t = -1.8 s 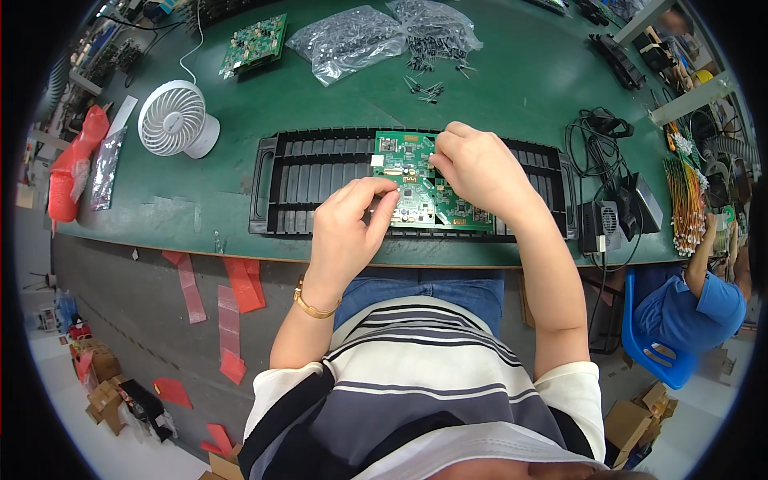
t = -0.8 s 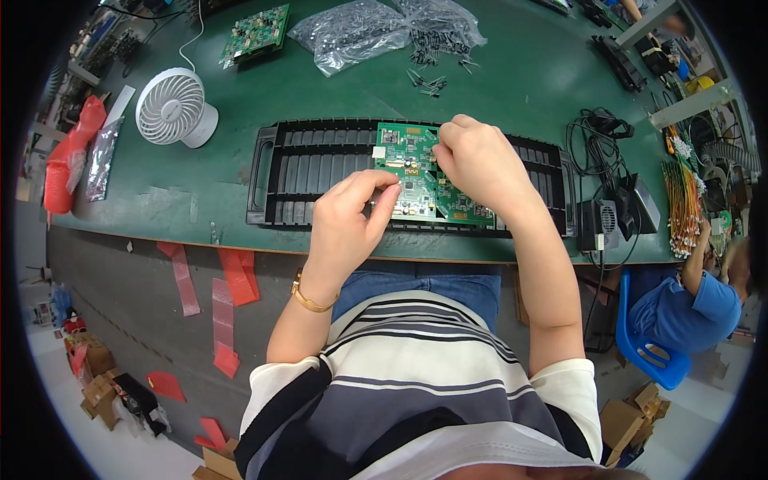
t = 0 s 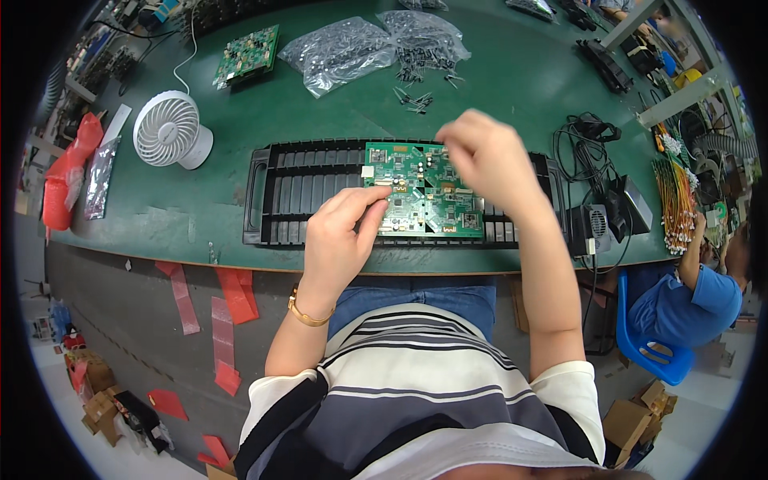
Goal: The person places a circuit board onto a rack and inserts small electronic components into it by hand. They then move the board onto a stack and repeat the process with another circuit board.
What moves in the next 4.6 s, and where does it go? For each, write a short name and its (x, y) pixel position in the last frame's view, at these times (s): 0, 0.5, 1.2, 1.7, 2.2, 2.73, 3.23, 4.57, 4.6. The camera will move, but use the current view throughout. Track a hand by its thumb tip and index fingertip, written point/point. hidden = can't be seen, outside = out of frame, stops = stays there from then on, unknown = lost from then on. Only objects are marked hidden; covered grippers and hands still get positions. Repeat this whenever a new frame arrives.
small black capacitor: hidden hidden hidden hidden (430, 72) (469, 173) (460, 181) stops
left hand: (383, 206)/(387, 192) (388, 211)/(393, 195) (411, 204)/(417, 192) (411, 203)/(417, 190) (413, 206)/(423, 196) (411, 207)/(421, 200) (413, 212)/(425, 204) (399, 112)/(404, 102) (399, 110)/(404, 101)
right hand: (453, 143)/(444, 138) (464, 80)/(461, 78) (445, 72)/(441, 71) (430, 69)/(431, 65) (437, 80)/(433, 74) (474, 184)/(471, 171) (463, 194)/(459, 182) stops

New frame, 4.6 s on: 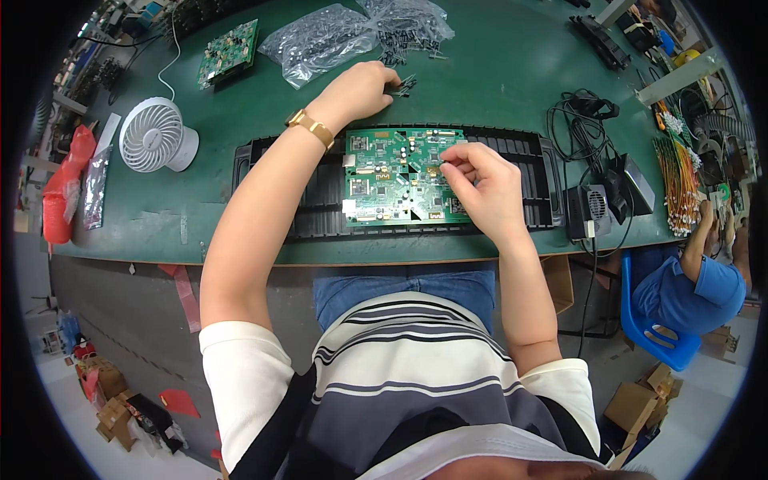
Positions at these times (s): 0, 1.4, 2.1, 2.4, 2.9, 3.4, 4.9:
small black capacitor: hidden hidden hidden hidden (422, 92) (427, 126) (435, 177)
left hand: (384, 95)/(389, 85) (360, 107)/(375, 95) (397, 198)/(403, 184) (395, 202)/(400, 187) (392, 200)/(396, 187) (393, 204)/(395, 193) (397, 202)/(395, 197)
right hand: (449, 172)/(445, 161) (450, 164)/(445, 156) (409, 91)/(406, 91) (405, 92)/(404, 89) (431, 100)/(423, 90) (443, 132)/(431, 120) (449, 182)/(440, 176)

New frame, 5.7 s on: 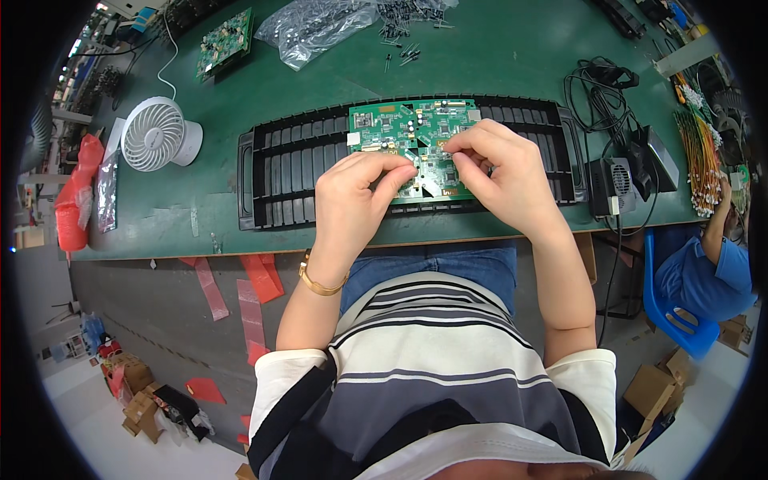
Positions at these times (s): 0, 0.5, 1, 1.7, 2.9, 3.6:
small black capacitor: hidden hidden (450, 157) (438, 164) (430, 162) (430, 164)

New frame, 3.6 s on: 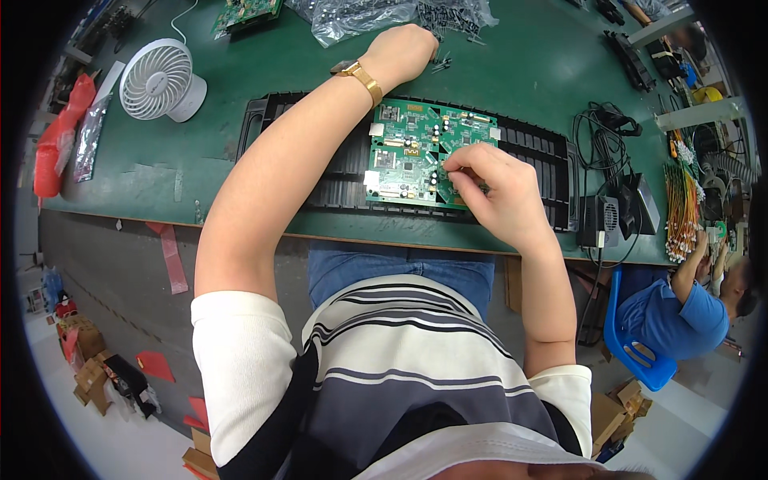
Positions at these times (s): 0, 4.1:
left hand: (418, 56)/(421, 56) (411, 164)/(423, 147)

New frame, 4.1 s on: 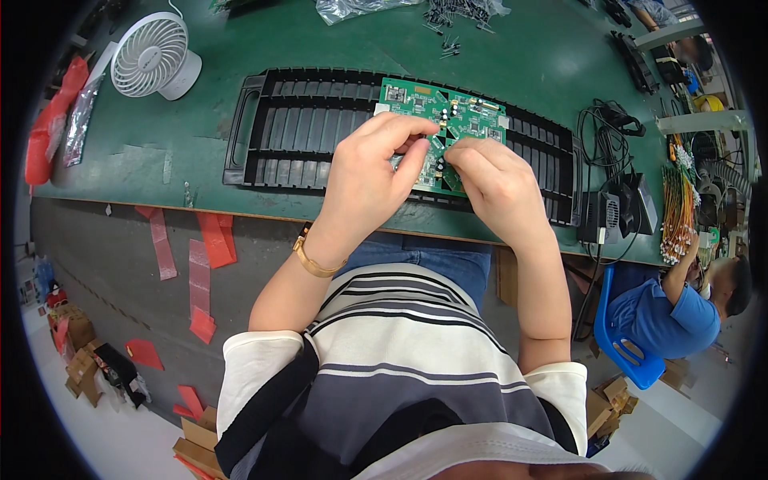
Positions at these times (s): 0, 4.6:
left hand: (417, 149)/(431, 131) (430, 172)/(447, 162)

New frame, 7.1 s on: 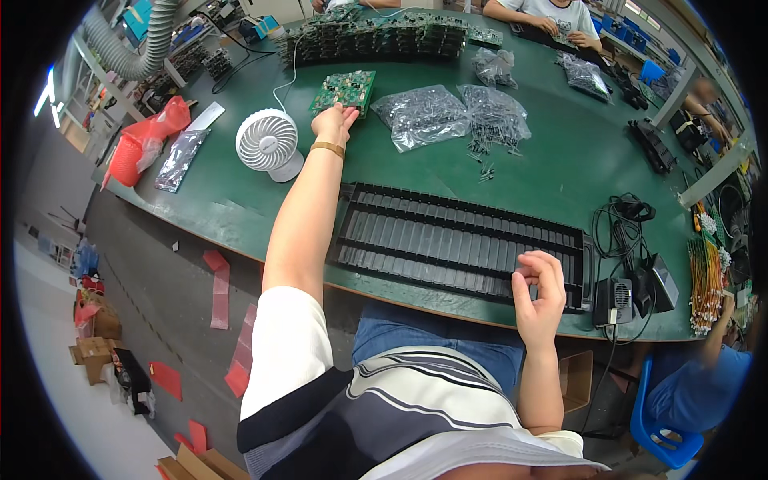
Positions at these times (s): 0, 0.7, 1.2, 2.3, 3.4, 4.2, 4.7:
left hand: (335, 105)/(339, 109) (334, 104)/(339, 108) (333, 103)/(338, 108) (486, 174)/(494, 166) (483, 160)/(481, 158) (416, 251)/(422, 242) (413, 252)/(417, 241)

